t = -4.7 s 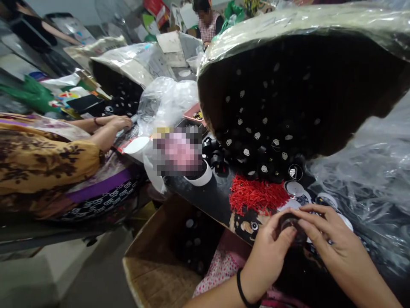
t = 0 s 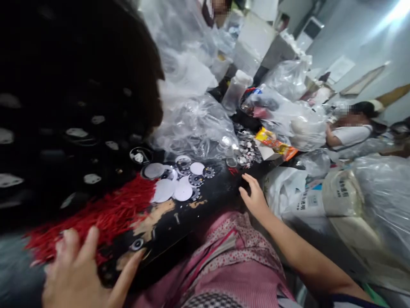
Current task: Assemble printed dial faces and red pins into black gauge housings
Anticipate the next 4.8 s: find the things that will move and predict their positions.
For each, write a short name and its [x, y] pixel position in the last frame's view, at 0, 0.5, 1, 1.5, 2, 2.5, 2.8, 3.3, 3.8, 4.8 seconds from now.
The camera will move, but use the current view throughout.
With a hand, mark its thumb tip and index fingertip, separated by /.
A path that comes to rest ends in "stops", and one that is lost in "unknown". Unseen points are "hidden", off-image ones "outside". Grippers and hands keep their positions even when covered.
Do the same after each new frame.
clear plastic bag of lenses: [195, 127] [195, 127] [196, 124] [197, 120] [225, 87] [232, 92] [212, 107] [210, 107] [211, 116] [211, 116]
right hand: [242, 186]/[241, 175] [229, 175]/[224, 168] [221, 122]/[218, 117] [213, 96]/[212, 97] [237, 49]/[232, 57] [213, 121]/[204, 121] [199, 124]/[199, 114] [193, 122]/[197, 118] [200, 134]/[198, 128] [184, 181]/[177, 169]

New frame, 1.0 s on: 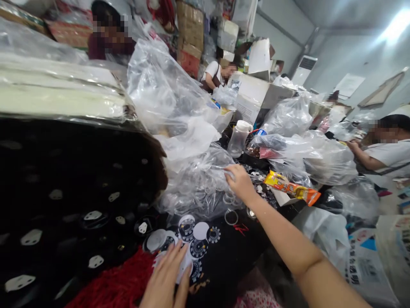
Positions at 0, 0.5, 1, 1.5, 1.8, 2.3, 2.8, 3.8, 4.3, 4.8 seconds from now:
clear plastic bag of lenses: [200, 182] [201, 176] [212, 154] [222, 156] [210, 164] [209, 164] [211, 176] stops
left hand: [183, 274]/[187, 247] [219, 214]/[216, 200] [222, 209]/[216, 196] [216, 209]/[212, 199] [216, 219]/[215, 218] [226, 220]/[226, 212] [167, 247]/[170, 233] [70, 286]/[50, 260] outside/[200, 288] outside
right hand: [225, 174]/[222, 168] [216, 148]/[216, 148] [228, 116]/[225, 122] [213, 182]/[205, 183] [205, 177]/[205, 166] [199, 176]/[204, 169] [203, 193]/[203, 184] [185, 256]/[180, 238] [199, 231]/[195, 222] [189, 273]/[175, 271]

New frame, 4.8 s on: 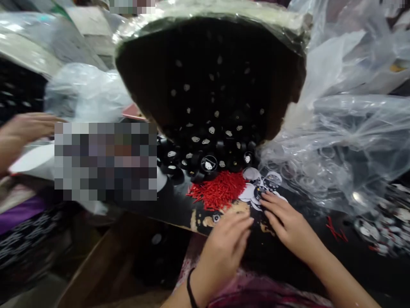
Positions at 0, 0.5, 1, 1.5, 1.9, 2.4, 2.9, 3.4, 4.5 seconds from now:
black gauge housing: hidden [193, 165] [254, 226] [241, 215] [238, 210] [246, 212] [234, 232] [214, 218] [236, 210]
black printed dial face: hidden hidden hidden [260, 193] [255, 199] [249, 214] [234, 232] [214, 218] [237, 210]
red pointer pin: hidden hidden hidden hidden hidden hidden hidden [227, 210] [240, 213]
left hand: [242, 230]/[251, 219] [212, 168]/[204, 154] [257, 239]/[257, 206] [237, 212]/[238, 204] [227, 202]/[238, 198] [241, 216]/[242, 203] [234, 231]/[232, 217] [212, 215]/[211, 205] [239, 215]/[237, 204]
right hand: [269, 211]/[258, 201] [273, 211]/[266, 205] [259, 214]/[255, 213] [259, 199]/[261, 184] [263, 195]/[256, 195] [250, 206]/[251, 206] [245, 227]/[235, 217] [229, 209]/[232, 211] [245, 214]/[245, 220]

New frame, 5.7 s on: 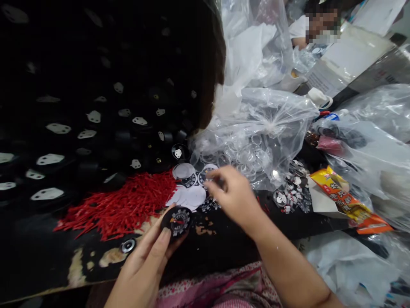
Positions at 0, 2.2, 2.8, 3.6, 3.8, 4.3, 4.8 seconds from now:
black gauge housing: hidden [11, 230] [124, 239] [142, 216] [174, 252] [139, 240] [165, 226]
black printed dial face: hidden hidden hidden [203, 183] [174, 217] [175, 218] [166, 228]
right hand: [204, 185]/[205, 181] [172, 205]/[177, 186] [190, 181]/[184, 182] [183, 181]/[187, 182] [173, 204]/[183, 219] [178, 217]/[183, 218] [172, 217]/[175, 221]

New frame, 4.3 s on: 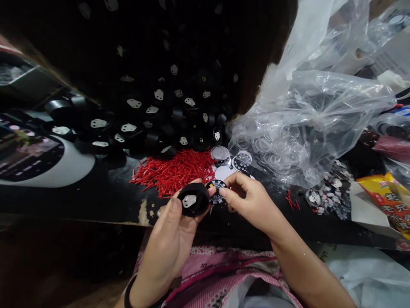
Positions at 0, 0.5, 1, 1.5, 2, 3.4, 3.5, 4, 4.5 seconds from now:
black gauge housing: [193, 200] [208, 195] [213, 208] [177, 212] [171, 209] [200, 200] [200, 199] [205, 200] hidden
black printed dial face: [217, 191] [211, 197] [213, 208] [194, 209] [172, 210] hidden hidden [205, 201] hidden
red pointer pin: hidden hidden hidden [206, 191] hidden [205, 207] [205, 207] hidden hidden
left hand: [175, 193]/[192, 186] [206, 198]/[208, 184] [216, 204]/[215, 191] [188, 219]/[187, 197] [174, 206]/[176, 196] [205, 205]/[204, 192] [204, 205]/[203, 192] [210, 214]/[207, 200] unknown
right hand: [221, 190]/[223, 192] [216, 189]/[218, 193] [219, 201]/[220, 197] [214, 195]/[212, 198] [206, 186]/[207, 188] [211, 206]/[215, 216] [211, 206]/[217, 218] [210, 199]/[210, 202] [257, 150]/[257, 145]

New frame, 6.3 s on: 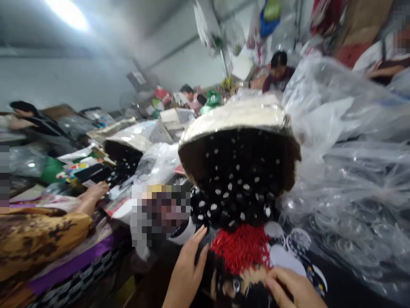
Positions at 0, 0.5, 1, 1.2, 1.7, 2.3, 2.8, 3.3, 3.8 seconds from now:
black gauge housing: hidden [206, 207] [212, 212] [275, 279] [257, 285] [246, 266] [269, 279] [276, 292] [250, 286]
black printed dial face: hidden hidden hidden hidden hidden [266, 281] [271, 282] [277, 294] [250, 286]
left hand: [202, 247]/[203, 230] [215, 210]/[213, 201] [223, 214]/[213, 203] [274, 289]/[264, 256] [248, 278]/[252, 267] [236, 256]/[247, 246] [265, 278]/[267, 262] [276, 295]/[276, 274] [248, 284]/[250, 270]

